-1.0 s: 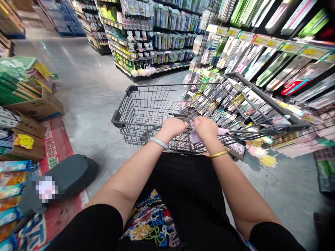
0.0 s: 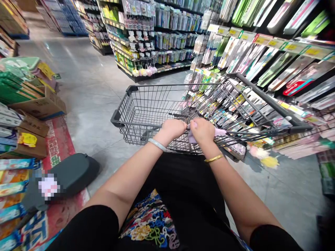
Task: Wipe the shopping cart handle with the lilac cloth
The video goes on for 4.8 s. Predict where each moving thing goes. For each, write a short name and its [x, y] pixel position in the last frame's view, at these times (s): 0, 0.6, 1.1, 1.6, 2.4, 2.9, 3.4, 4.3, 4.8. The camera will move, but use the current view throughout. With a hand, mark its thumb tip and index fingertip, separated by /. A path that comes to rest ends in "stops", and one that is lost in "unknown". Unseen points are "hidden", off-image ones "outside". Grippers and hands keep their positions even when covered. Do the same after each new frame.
lilac cloth: [194, 137] [201, 137] [211, 137] [209, 137] [211, 141] [208, 142] [206, 142] [200, 135] [197, 134]
left hand: [184, 125]/[180, 130] [186, 123]/[179, 129] [187, 120]/[180, 126] [196, 121]/[189, 126] [193, 122]/[186, 127] [195, 122]/[186, 127] [196, 124]/[187, 130] stops
right hand: [195, 121]/[196, 124] [201, 123]/[202, 125] [215, 123]/[215, 125] [213, 122]/[213, 124] [213, 125]/[214, 127] [209, 124]/[210, 127] [208, 127]/[209, 128] [199, 129]/[204, 125] [198, 134]/[200, 123]

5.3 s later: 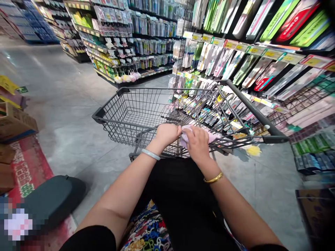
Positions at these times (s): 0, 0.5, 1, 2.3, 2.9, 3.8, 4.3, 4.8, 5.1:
grey wire shopping cart: [178, 118] [177, 118] [176, 116] [179, 117] [179, 117] [184, 110] stops
lilac cloth: [187, 137] [210, 135] [200, 144] [224, 143] [221, 148] [234, 144] [238, 148] [224, 145] [227, 147]
left hand: [180, 126]/[174, 132] [178, 125]/[171, 132] [172, 122]/[166, 129] [209, 136]/[201, 140] [206, 135]/[198, 139] [208, 136]/[202, 140] [207, 139]/[201, 141] [205, 138]/[200, 142] [204, 139]/[199, 142]
right hand: [190, 138]/[186, 129] [207, 143]/[201, 135] [202, 151]/[193, 148] [221, 152]/[213, 147] [225, 152]/[219, 147] [233, 148]/[229, 144] [235, 150]/[235, 147] [224, 151]/[219, 148] [230, 155]/[222, 150]

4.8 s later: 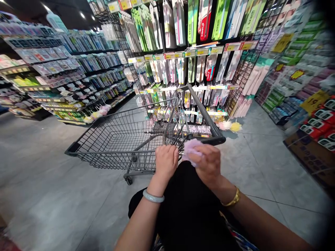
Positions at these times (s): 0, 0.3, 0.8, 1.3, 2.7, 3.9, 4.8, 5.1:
grey wire shopping cart: [147, 135] [146, 134] [143, 137] [142, 140] [138, 146] stops
lilac cloth: [192, 151] [192, 154] [201, 149] [208, 162] [176, 136] [176, 170] [170, 173] [178, 148]
left hand: [177, 150]/[176, 154] [176, 151]/[176, 155] [174, 154]/[173, 158] [165, 163]/[167, 165] [155, 178]/[166, 179] [145, 188]/[159, 191] [144, 190]/[159, 190] [144, 191]/[159, 191]
right hand: [194, 156]/[187, 157] [197, 159]/[188, 159] [206, 153]/[196, 153] [210, 148]/[197, 150] [176, 135]/[167, 138] [173, 161]/[165, 166] [176, 167]/[166, 173] [187, 152]/[179, 149]

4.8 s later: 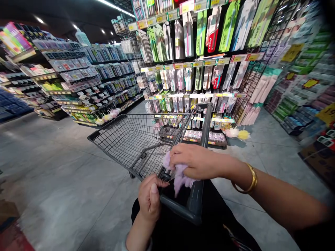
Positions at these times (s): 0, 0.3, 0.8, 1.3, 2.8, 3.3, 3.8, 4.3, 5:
grey wire shopping cart: [152, 144] [150, 144] [150, 142] [151, 144] [137, 141] [130, 147] [120, 151] stops
lilac cloth: [178, 172] [187, 149] [197, 168] [200, 141] [168, 145] [162, 148] [143, 162] [138, 168] [167, 144]
left hand: [155, 184]/[168, 187] [155, 185]/[167, 188] [154, 185]/[167, 188] [153, 180]/[166, 183] [132, 178]/[135, 176] [128, 180]/[131, 186] [122, 185]/[124, 195] [114, 188]/[119, 190] [130, 168]/[129, 179]
right hand: [184, 166]/[174, 171] [195, 153]/[187, 150] [205, 179]/[195, 173] [194, 152]/[190, 150] [146, 166]/[144, 157] [145, 169]/[143, 158] [133, 185]/[125, 175] [138, 175]/[135, 162] [164, 142]/[164, 135]

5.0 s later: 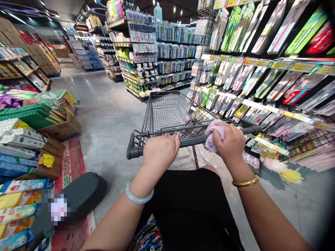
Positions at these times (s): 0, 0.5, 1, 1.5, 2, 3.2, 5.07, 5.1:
lilac cloth: [214, 135] [220, 135] [219, 134] [228, 133] [220, 139] [201, 143] [178, 146] [178, 145]
left hand: [179, 138]/[170, 146] [170, 138]/[163, 147] [187, 135]/[179, 142] [178, 134]/[170, 142] [161, 136]/[153, 144] [166, 146]/[165, 149] unknown
right hand: [212, 131]/[214, 125] [217, 130]/[218, 125] [217, 130]/[218, 124] [225, 128]/[225, 123] [217, 136]/[218, 128] [213, 146]/[210, 147] [181, 141]/[179, 143] [179, 141]/[177, 142]

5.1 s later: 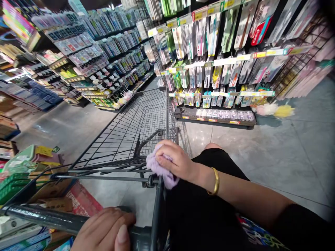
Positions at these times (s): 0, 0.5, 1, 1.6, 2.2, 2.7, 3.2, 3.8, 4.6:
grey wire shopping cart: hidden [130, 149] [130, 155] [128, 162] [139, 155] [144, 149] [151, 138] [160, 133] [161, 134]
lilac cloth: [160, 165] [155, 173] [154, 177] [157, 169] [167, 167] [171, 158] [185, 138] [189, 138] [169, 157]
right hand: [158, 161]/[158, 160] [141, 165]/[146, 163] [143, 168]/[150, 165] [145, 161]/[150, 157] [150, 163]/[155, 160] [167, 157]/[164, 153] [182, 137]/[178, 134] [184, 137]/[180, 134] [161, 170]/[155, 173]

